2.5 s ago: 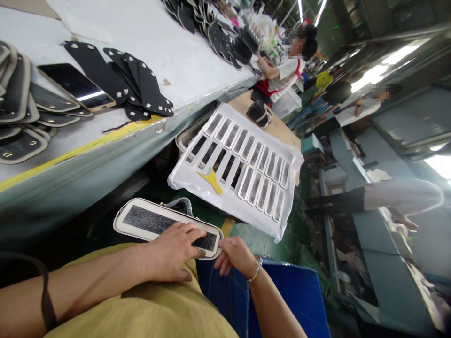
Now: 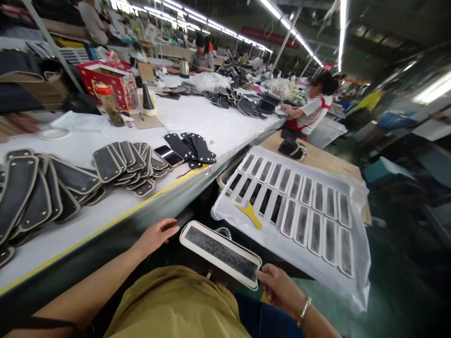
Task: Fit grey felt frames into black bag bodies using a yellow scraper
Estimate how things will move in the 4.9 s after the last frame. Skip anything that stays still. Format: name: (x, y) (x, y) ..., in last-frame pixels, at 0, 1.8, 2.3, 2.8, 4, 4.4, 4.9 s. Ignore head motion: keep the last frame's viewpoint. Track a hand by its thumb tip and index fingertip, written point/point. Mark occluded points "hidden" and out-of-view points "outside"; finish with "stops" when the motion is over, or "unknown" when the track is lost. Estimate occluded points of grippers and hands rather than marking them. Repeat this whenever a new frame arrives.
black bag body with grey felt frame: (220, 255) hidden hidden (203, 240) (219, 258) (224, 251) (226, 251)

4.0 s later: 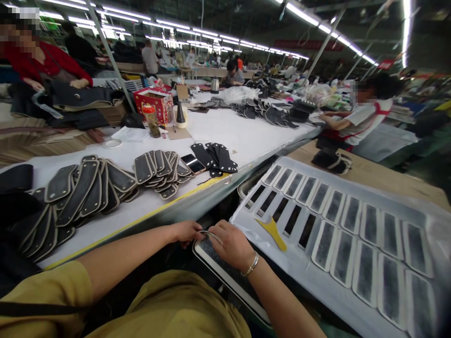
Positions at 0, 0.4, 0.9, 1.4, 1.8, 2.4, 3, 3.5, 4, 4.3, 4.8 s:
black bag body with grey felt frame: (230, 276) (236, 269) (238, 270) (238, 270) stops
left hand: (208, 238)/(199, 239) (209, 239)/(198, 237) (208, 236)/(198, 237) (206, 233)/(199, 237) (206, 245)/(196, 257) (209, 243)/(197, 248) (211, 228)/(205, 240) (203, 240)/(205, 242) (204, 238)/(202, 247) (205, 244)/(208, 242) (205, 238)/(198, 248)
right hand: (212, 238)/(209, 236) (207, 260)/(203, 253) (208, 263)/(203, 253) (208, 262)/(204, 251) (208, 263)/(203, 250) (210, 262)/(204, 250) stops

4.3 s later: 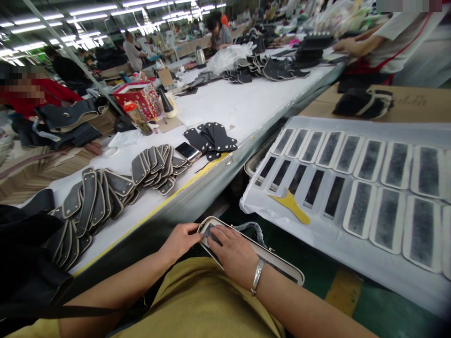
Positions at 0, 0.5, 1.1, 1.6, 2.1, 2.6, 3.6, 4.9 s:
left hand: (205, 234)/(209, 231) (204, 228)/(200, 239) (202, 226)/(206, 232) (201, 226)/(206, 226) (201, 225)/(206, 229) (205, 225)/(206, 232) (201, 223)/(206, 230) (209, 225)/(202, 225)

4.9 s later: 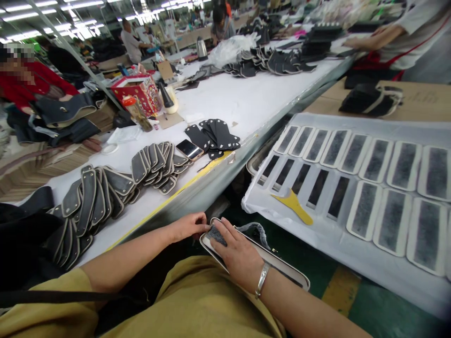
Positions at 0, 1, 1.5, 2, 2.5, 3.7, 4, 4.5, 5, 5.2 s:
black bag body with grey felt frame: (254, 259) (245, 253) (246, 266) (247, 264) (240, 257) (242, 265) (241, 269) (246, 272) stops
left hand: (212, 226)/(205, 226) (209, 224)/(202, 224) (208, 224)/(203, 226) (201, 226)/(200, 227) (210, 229)/(202, 232) (219, 231)/(226, 225) (247, 250)/(254, 251) (269, 265)/(282, 275) unknown
right hand: (219, 253)/(209, 241) (219, 250)/(207, 238) (274, 227)/(260, 216) unknown

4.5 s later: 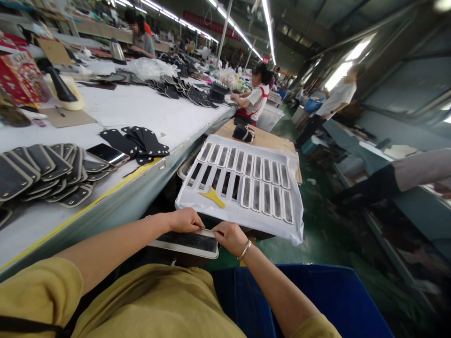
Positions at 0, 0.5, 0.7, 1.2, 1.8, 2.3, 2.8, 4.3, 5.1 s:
right hand: (215, 233)/(211, 237) (214, 235)/(211, 238) (214, 235)/(212, 238) (214, 236)/(214, 240) (210, 235)/(214, 232) (202, 230)/(206, 227) (194, 230)/(200, 226) (174, 225)/(181, 222) (155, 222)/(165, 218)

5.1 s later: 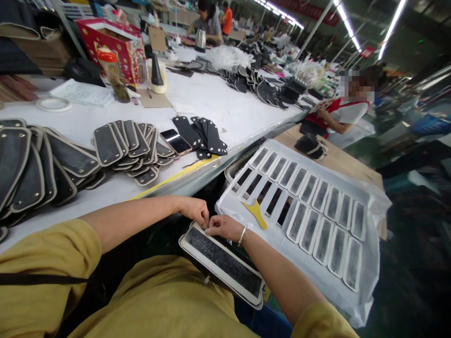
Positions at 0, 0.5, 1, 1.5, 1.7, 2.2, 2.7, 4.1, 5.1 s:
left hand: (204, 229)/(206, 229) (204, 230)/(207, 232) (236, 278)/(243, 275) (246, 302)/(243, 301) (245, 302)/(245, 301) (242, 303)/(246, 300) (246, 299)/(245, 300) (226, 286)/(222, 283) (224, 273)/(222, 275)
right hand: (204, 234)/(212, 232) (231, 256)/(240, 253) (268, 287)/(264, 283) (262, 312)/(257, 311) (262, 314)/(257, 312) (258, 312)/(254, 310) (258, 311)/(254, 311) (244, 332)/(243, 304) (226, 295)/(229, 275)

